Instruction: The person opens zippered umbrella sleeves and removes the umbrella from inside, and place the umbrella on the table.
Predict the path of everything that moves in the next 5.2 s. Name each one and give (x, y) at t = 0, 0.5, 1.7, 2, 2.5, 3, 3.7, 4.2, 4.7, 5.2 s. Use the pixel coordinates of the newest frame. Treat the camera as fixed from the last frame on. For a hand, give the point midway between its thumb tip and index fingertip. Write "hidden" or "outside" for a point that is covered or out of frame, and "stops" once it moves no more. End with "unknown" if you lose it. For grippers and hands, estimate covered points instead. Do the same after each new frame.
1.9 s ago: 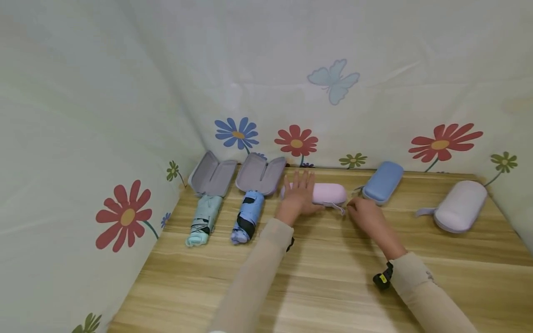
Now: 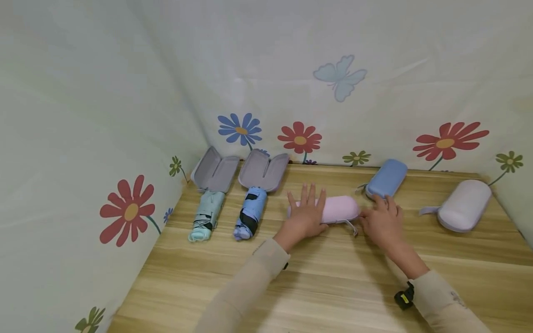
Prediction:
pink zippered umbrella case: (324, 210) (323, 212) (327, 222) (327, 219) (327, 213) (332, 224) (336, 231) (331, 218) stops
left hand: (321, 206) (317, 212) (320, 198) (321, 196) (328, 201) (338, 218) (346, 239) (338, 226) (343, 222) (334, 222)
right hand: (352, 216) (355, 212) (355, 231) (351, 237) (346, 229) (345, 206) (356, 203) (360, 209) (361, 219) (361, 211)

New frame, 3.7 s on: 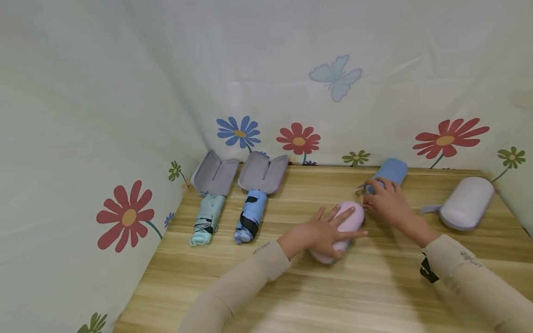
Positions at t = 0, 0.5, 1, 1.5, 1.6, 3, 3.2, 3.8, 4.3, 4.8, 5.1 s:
pink zippered umbrella case: (336, 232) (331, 219) (330, 218) (331, 222) stops
left hand: (347, 240) (338, 227) (344, 223) (334, 223) (333, 224) (314, 217) (312, 217) (304, 201) (304, 201) (318, 215) (319, 214)
right hand: (357, 204) (361, 209) (362, 219) (362, 211) (358, 209) (339, 207) (333, 208) (332, 210) (325, 204) (331, 198) (337, 195)

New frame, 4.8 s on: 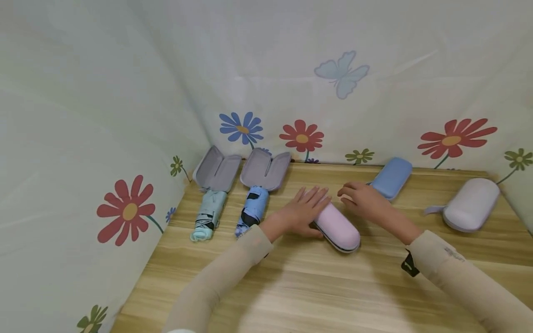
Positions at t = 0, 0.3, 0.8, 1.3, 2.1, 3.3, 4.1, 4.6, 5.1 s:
pink zippered umbrella case: (332, 224) (333, 224) (333, 216) (322, 200) (327, 202) (324, 205) (321, 197) stops
left hand: (320, 214) (320, 212) (317, 206) (319, 198) (309, 185) (325, 217) (325, 204) stops
right hand: (333, 197) (339, 194) (347, 189) (344, 188) (335, 193) (335, 190) (330, 181) stops

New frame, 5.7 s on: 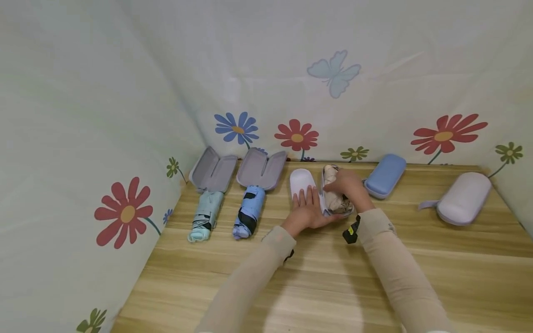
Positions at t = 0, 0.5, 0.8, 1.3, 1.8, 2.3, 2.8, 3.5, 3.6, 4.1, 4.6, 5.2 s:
pink zippered umbrella case: (320, 191) (321, 193) (321, 192) (320, 190) (320, 186) (320, 186) (320, 187) (319, 185) (319, 182) (316, 178) (315, 176) (306, 174)
beige folded umbrella: (335, 190) (338, 189) (343, 186) (339, 185) (343, 228) (339, 250) (339, 249) (325, 240) (324, 237) (320, 232) (312, 229) (295, 225)
right hand: (325, 183) (327, 177) (333, 174) (336, 186) (339, 225) (330, 246) (348, 234) (322, 228) (320, 225) (325, 220) (346, 210) (347, 209)

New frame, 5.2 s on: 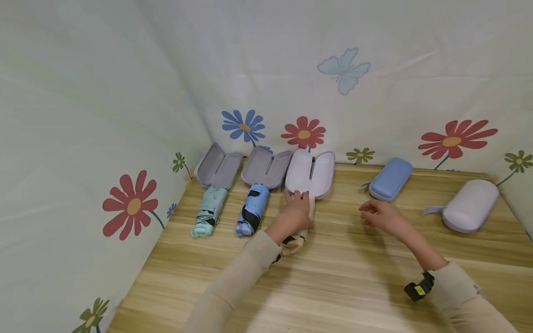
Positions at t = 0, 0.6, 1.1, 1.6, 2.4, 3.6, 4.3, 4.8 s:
blue zippered umbrella case: (391, 179) (391, 179) (391, 178) (391, 179) (383, 186) (386, 202) (364, 195) (363, 194)
left hand: (305, 207) (354, 206) (381, 200) (390, 188) (379, 192) (385, 187) (379, 193) (366, 190)
right hand: (352, 211) (372, 212) (396, 210) (409, 198) (408, 192) (413, 187) (403, 185) (393, 185)

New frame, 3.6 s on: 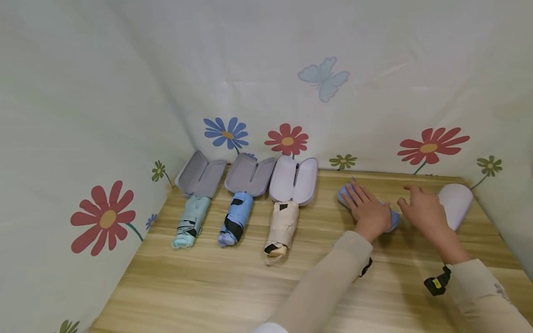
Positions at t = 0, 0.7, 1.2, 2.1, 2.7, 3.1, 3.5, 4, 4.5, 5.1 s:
blue zippered umbrella case: (368, 207) (347, 201) (346, 200) (346, 195) (347, 194) (346, 194) (346, 193) (346, 194) (347, 197) (351, 203)
left hand: (368, 192) (362, 199) (349, 196) (343, 192) (344, 192) (343, 191) (346, 193) (345, 193) (345, 196) (350, 202)
right hand: (394, 192) (384, 191) (374, 190) (361, 216) (358, 214) (359, 213) (360, 212) (361, 208) (371, 211) (378, 212)

